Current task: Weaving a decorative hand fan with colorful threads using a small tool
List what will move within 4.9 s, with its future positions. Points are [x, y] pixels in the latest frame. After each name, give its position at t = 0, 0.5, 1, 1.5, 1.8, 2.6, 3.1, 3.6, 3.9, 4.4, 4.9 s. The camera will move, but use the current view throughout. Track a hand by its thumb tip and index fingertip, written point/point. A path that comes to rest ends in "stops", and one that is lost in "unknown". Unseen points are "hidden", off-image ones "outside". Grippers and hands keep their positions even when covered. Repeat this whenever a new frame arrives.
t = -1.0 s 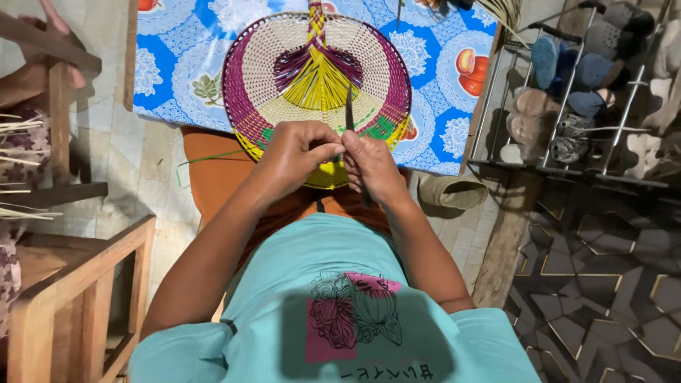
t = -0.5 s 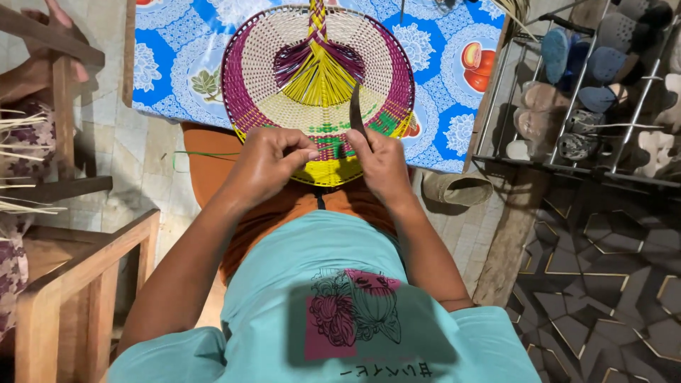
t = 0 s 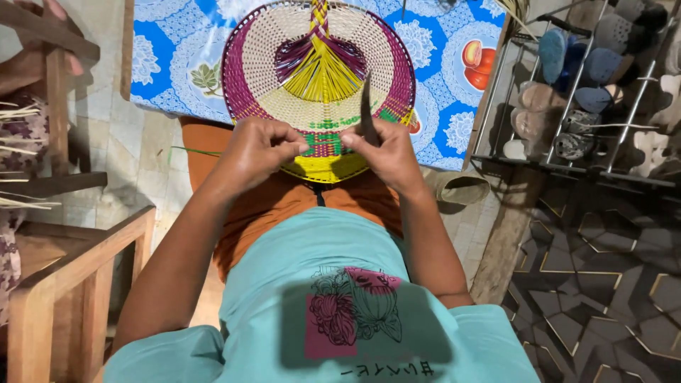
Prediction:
small dark knife: [367, 120] [371, 128] [371, 135] [368, 136] [369, 138] stops
thin green weaving strand: [219, 154] [238, 145] [235, 155] [233, 159] stops
left hand: [302, 149]/[304, 149] [334, 150]/[333, 142] [334, 155]/[331, 148] [332, 156]/[329, 151] [334, 158]/[331, 153] stops
right hand: [337, 137]/[344, 134] [345, 143]/[347, 150] [344, 156]/[338, 151] [341, 159]/[338, 155] [342, 159]/[339, 156] [344, 161]/[340, 157] stops

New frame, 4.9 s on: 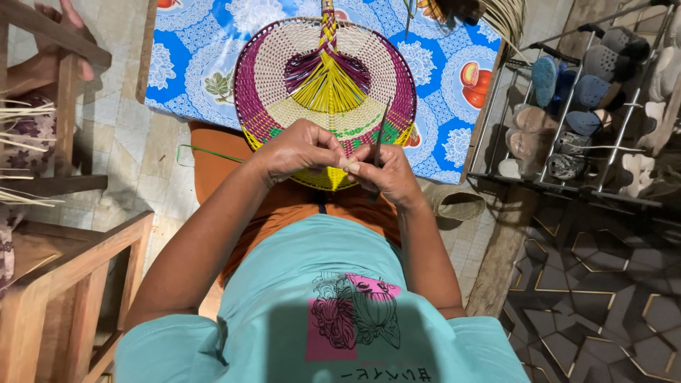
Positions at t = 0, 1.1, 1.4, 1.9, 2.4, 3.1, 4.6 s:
thin green weaving strand: [243, 162] [263, 160] [267, 167] [263, 170] [262, 170] [259, 160] [261, 155]
left hand: [344, 165]/[340, 162] [357, 151]/[358, 151] [353, 150]/[354, 150] [349, 146]/[348, 147] [339, 133]/[340, 137] [340, 137]/[333, 141] [338, 132]/[330, 143]
right hand: [351, 166]/[350, 165] [357, 151]/[359, 151] [355, 153]/[356, 153] [347, 152]/[349, 151] [347, 154]/[348, 154] [346, 143]/[343, 155] [347, 164]/[352, 167]

